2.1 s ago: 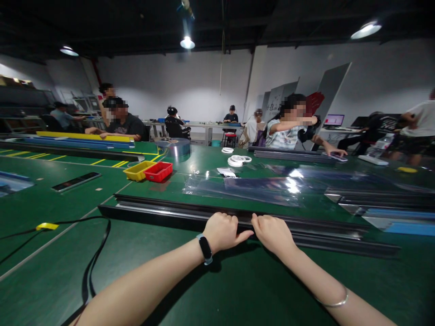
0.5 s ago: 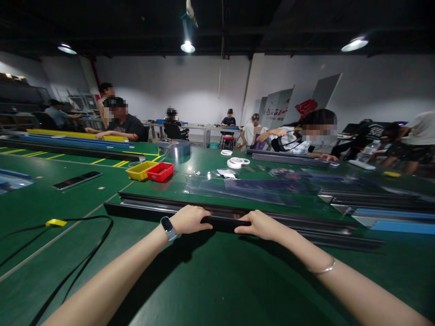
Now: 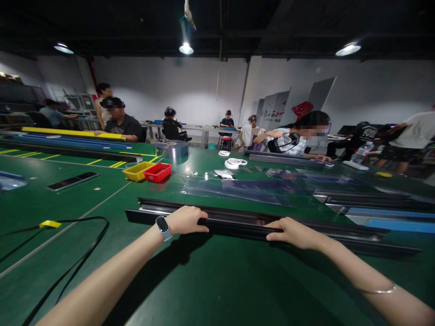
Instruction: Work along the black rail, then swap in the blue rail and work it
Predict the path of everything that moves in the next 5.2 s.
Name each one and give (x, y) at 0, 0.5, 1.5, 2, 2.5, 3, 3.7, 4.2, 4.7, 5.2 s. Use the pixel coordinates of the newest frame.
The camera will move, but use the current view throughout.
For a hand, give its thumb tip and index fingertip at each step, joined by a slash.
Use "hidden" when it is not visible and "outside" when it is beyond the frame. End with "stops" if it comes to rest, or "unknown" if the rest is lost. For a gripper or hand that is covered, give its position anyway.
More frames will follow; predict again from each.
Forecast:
long black rail: (257, 228) (275, 229) (271, 228) (274, 227) (276, 228) (279, 228) (289, 231) (301, 232) (308, 234) (310, 234)
right hand: (270, 238)/(264, 235) (278, 233)/(271, 232) (256, 232)/(255, 226) (252, 231)/(254, 231) (255, 236)/(254, 234) (253, 235)/(246, 228) (254, 235)/(248, 225) (265, 239)/(258, 233) (282, 239)/(270, 229) (271, 238)/(265, 232)

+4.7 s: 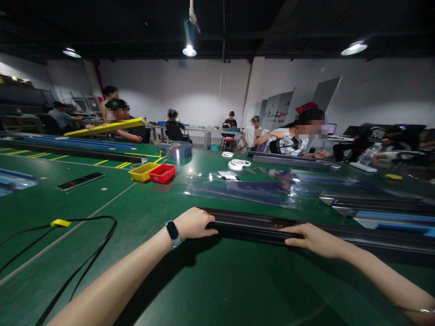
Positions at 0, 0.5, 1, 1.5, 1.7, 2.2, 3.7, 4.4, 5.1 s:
long black rail: (316, 237) (319, 237) (325, 239) (335, 241) (338, 242) (342, 243) (345, 244) (355, 246) (356, 246)
left hand: (218, 233)/(209, 228) (220, 233)/(211, 227) (219, 234)/(217, 227) (226, 237)/(225, 229) (227, 239)/(227, 229) (224, 245)/(219, 242) (229, 244)/(233, 226) (219, 228)/(231, 231) (222, 231)/(228, 234)
right hand: (289, 242)/(276, 232) (278, 240)/(271, 235) (294, 243)/(284, 239) (280, 245)/(272, 231) (283, 245)/(274, 238) (290, 247)/(283, 241) (286, 248)/(277, 244) (284, 251)/(271, 239) (273, 245)/(266, 238)

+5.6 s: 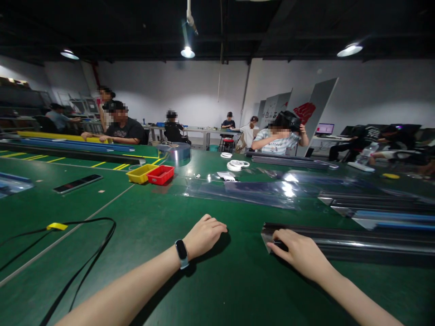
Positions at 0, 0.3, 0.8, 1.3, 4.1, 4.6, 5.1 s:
long black rail: (352, 245) (349, 246) (349, 246) (364, 264) hidden hidden hidden
blue rail: (398, 222) (398, 222) (398, 222) (398, 222) (398, 222) (376, 210) (307, 218)
left hand: (223, 231)/(230, 234) (224, 234)/(224, 235) (221, 233)/(218, 237) unknown
right hand: (273, 246)/(275, 243) (272, 244)/(277, 242) (273, 247)/(276, 238) (281, 272)/(286, 259) unknown

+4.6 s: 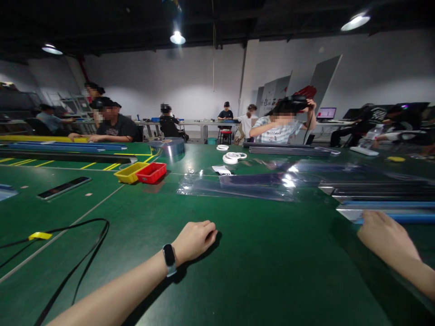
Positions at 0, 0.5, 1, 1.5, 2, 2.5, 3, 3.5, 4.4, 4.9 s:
blue rail: (392, 213) (299, 231) (269, 218) (270, 218) (268, 219) (268, 217) (268, 217) (251, 217) (261, 217) (260, 217)
clear plastic strip: hidden hidden (256, 192) (255, 191) (262, 192) (267, 206) (266, 206) (263, 211) stops
left hand: (216, 233)/(212, 237) (212, 226)/(213, 218) (204, 215)/(205, 207) (191, 205)/(194, 202) (189, 204)/(193, 202) (194, 211)/(198, 199) (194, 212)/(194, 193) (192, 213)/(200, 209) (191, 212)/(200, 212) (208, 221)/(209, 214)
right hand: (366, 224)/(363, 215) (259, 224)/(250, 207) (260, 197)/(258, 190) (262, 191)/(261, 193) (270, 191)/(267, 191) (300, 217)/(294, 213) (309, 216)/(300, 213) (321, 216)/(311, 214) (280, 219)/(278, 214) (279, 220)/(278, 215)

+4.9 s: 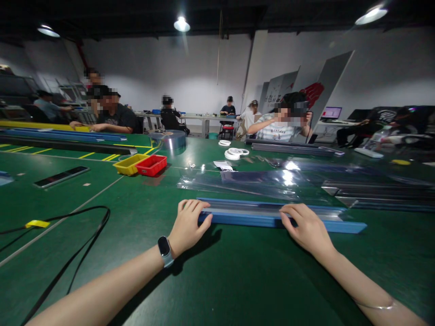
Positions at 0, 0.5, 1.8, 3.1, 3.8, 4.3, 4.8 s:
left hand: (210, 215)/(211, 209) (210, 215)/(210, 204) (209, 214)/(209, 203) (209, 213)/(209, 202) (208, 213)/(210, 198) stops
right hand: (283, 218)/(282, 212) (284, 217)/(282, 210) (284, 216)/(284, 213) (285, 215)/(283, 209) (283, 214)/(280, 202) (286, 215)/(285, 208) (288, 214)/(288, 212)

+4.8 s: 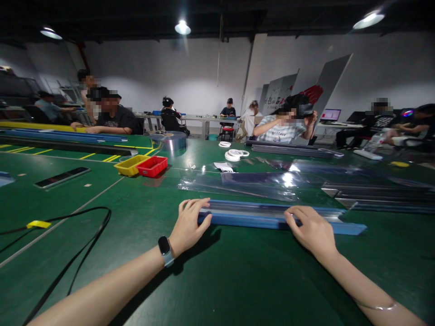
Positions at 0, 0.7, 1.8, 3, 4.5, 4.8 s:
blue rail: (274, 216) (274, 215) (273, 216) (273, 215) (297, 230) (300, 228)
clear plastic strip: (271, 210) (271, 208) (271, 210) (271, 211) (293, 226) (295, 224)
left hand: (210, 215)/(213, 201) (211, 217)/(212, 201) (210, 215)/(210, 201) (212, 216)/(209, 208) (227, 213)/(228, 212) (226, 214)/(229, 209)
right hand: (288, 215)/(288, 214) (288, 215)/(289, 215) (287, 216)/(287, 215) (284, 214)/(290, 220) (309, 214)/(307, 208) (313, 218)/(308, 216)

